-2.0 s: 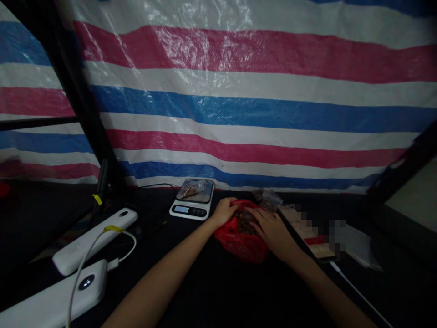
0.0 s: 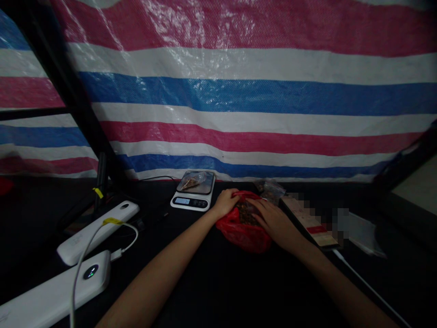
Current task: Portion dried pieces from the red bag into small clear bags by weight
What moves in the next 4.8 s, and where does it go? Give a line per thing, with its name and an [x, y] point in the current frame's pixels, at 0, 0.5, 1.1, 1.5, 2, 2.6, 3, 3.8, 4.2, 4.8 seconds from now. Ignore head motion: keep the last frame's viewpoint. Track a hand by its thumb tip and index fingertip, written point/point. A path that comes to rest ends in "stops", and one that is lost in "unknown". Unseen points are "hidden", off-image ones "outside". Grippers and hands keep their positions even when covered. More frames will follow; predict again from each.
red plastic bag of dried pieces: [244, 224] [244, 224] [244, 224] [239, 225] [239, 224] [239, 225] [234, 230] stops
small clear plastic cup: hidden hidden hidden [251, 211] [248, 210] [249, 209] [258, 199] [218, 162] [224, 165] [262, 214]
small clear zip bag: [196, 182] [196, 182] [196, 182] [196, 182] [196, 182] [196, 182] [199, 179] [206, 175] [206, 178] [192, 181]
left hand: [240, 195]/[243, 199] [240, 195]/[242, 200] [241, 196]/[243, 200] [240, 201]/[235, 201] [242, 191]/[247, 197] [240, 187]/[238, 196] [204, 183]/[203, 171] [218, 169]/[225, 168] [219, 172]/[223, 168] [234, 183]/[226, 179]
right hand: [253, 214]/[246, 200] [254, 215]/[247, 201] [254, 214]/[246, 201] [254, 214]/[247, 201] [255, 213]/[248, 202] [253, 215]/[247, 204] [262, 205]/[256, 194] [229, 163]/[221, 156] [235, 165]/[224, 160] [265, 217]/[257, 212]

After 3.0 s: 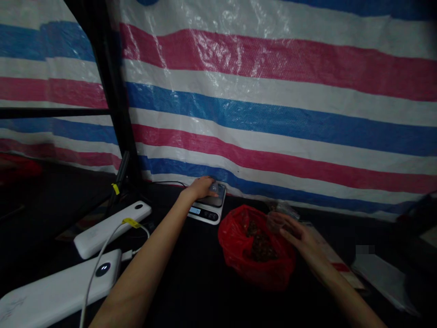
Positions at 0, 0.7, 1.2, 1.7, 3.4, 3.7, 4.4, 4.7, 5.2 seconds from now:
small clear plastic cup: [277, 222] [243, 179] [248, 182] [279, 239] [261, 200] [238, 184] [233, 175] [244, 195] [232, 214]
small clear zip bag: [212, 190] [226, 189] [225, 192] [207, 191] [214, 190] stops
left hand: [217, 196]/[216, 183] [238, 184]/[243, 184] [237, 187]/[239, 183] [250, 200]/[240, 194] [219, 197]/[217, 181] unknown
right hand: [278, 228]/[271, 215] [249, 180]/[241, 172] [254, 183]/[244, 176] [280, 243]/[271, 236] [260, 206]/[256, 195] [238, 189]/[236, 180] [239, 177]/[227, 169] [244, 198]/[242, 190] [233, 223]/[230, 206]

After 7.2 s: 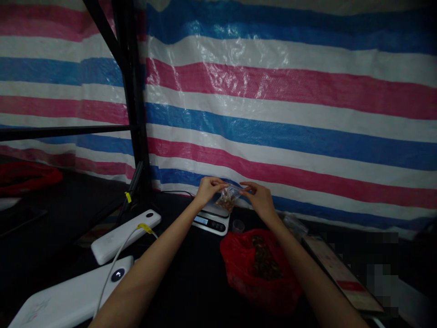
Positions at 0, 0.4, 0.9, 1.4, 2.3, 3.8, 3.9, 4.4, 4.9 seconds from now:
small clear zip bag: [228, 197] [229, 198] [235, 201] [237, 199] [239, 216] [293, 233] stops
small clear zip bag: hidden hidden hidden hidden hidden [397, 294] [403, 300] [301, 217] [220, 204]
left hand: [228, 185]/[227, 186] [228, 183]/[229, 186] [236, 188]/[235, 189] [237, 190]/[235, 189] [237, 199]/[238, 201] [208, 185]/[212, 195] [205, 185]/[210, 194] [231, 194]/[232, 201] [226, 212]/[222, 210]
right hand: [241, 190]/[240, 183] [242, 192]/[246, 187] [243, 194]/[242, 194] [244, 194]/[242, 195] [240, 201]/[239, 200] [368, 265]/[363, 250] [394, 292]/[382, 273] [308, 210]/[306, 205] [224, 193]/[222, 190]

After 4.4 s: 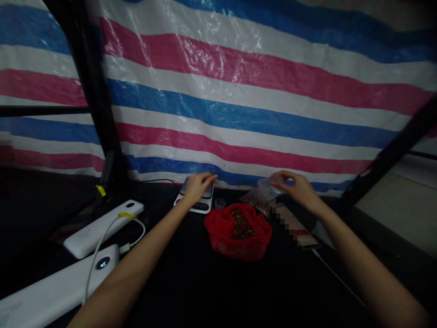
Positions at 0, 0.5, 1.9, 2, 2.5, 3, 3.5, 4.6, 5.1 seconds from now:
small clear zip bag: [269, 189] [202, 186] [205, 192] [205, 190] [191, 188] [193, 187] [191, 185] [194, 190] [194, 187]
left hand: [212, 176]/[213, 182] [207, 192]/[204, 192] [202, 202]/[198, 208] [203, 201]/[199, 207] [197, 196]/[193, 199] [194, 195]/[192, 200] [193, 196]/[189, 196] [197, 199]/[192, 184] [192, 198]/[190, 182]
right hand: [274, 182]/[273, 179] [206, 176]/[204, 173] [212, 178]/[210, 178] [213, 175]/[210, 174] [195, 192]/[193, 193] [198, 191]/[195, 193] [196, 191]/[195, 192] [195, 189]/[192, 185] [187, 195]/[186, 196]

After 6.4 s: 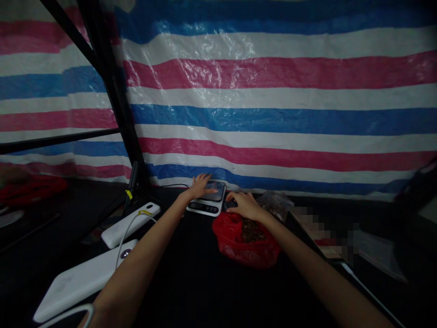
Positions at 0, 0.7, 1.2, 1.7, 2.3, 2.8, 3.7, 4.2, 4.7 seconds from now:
red plastic bag of dried pieces: [246, 239] [249, 238] [243, 225] [242, 226] [241, 229] [239, 229] [235, 229] stops
small clear plastic cup: [230, 205] [264, 209] [263, 220] [262, 222] [257, 228] [248, 227] [240, 178] [218, 171] [239, 198]
left hand: [216, 189]/[212, 176] [250, 213]/[238, 211] [248, 199]/[250, 202] [245, 210]/[238, 214] [247, 203]/[249, 208] unknown
right hand: [229, 211]/[227, 202] [259, 216]/[260, 199] [268, 227]/[256, 215] [270, 225]/[257, 217] [259, 236]/[250, 222] [253, 238]/[248, 221] [239, 181]/[237, 172] [222, 171]/[215, 168] [242, 198]/[233, 194]

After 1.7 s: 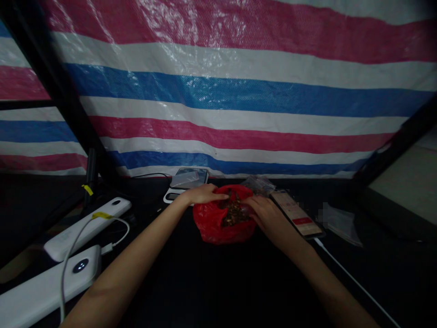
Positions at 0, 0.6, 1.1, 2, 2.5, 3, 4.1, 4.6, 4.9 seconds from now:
red plastic bag of dried pieces: [225, 215] [224, 217] [222, 218] [217, 219] [217, 219] [217, 219] [226, 195] stops
small clear plastic cup: [246, 209] [240, 215] [231, 216] [223, 163] [198, 156] [221, 186] [237, 192] [236, 197] [234, 195]
left hand: [229, 197]/[221, 202] [230, 190]/[233, 195] unknown
right hand: [253, 211]/[241, 204] [242, 222]/[234, 210] [236, 227]/[231, 209] [221, 168]/[220, 158] [203, 157]/[195, 153] [225, 186]/[215, 182] [240, 198]/[230, 194] [235, 204]/[226, 194] [234, 202]/[230, 190]

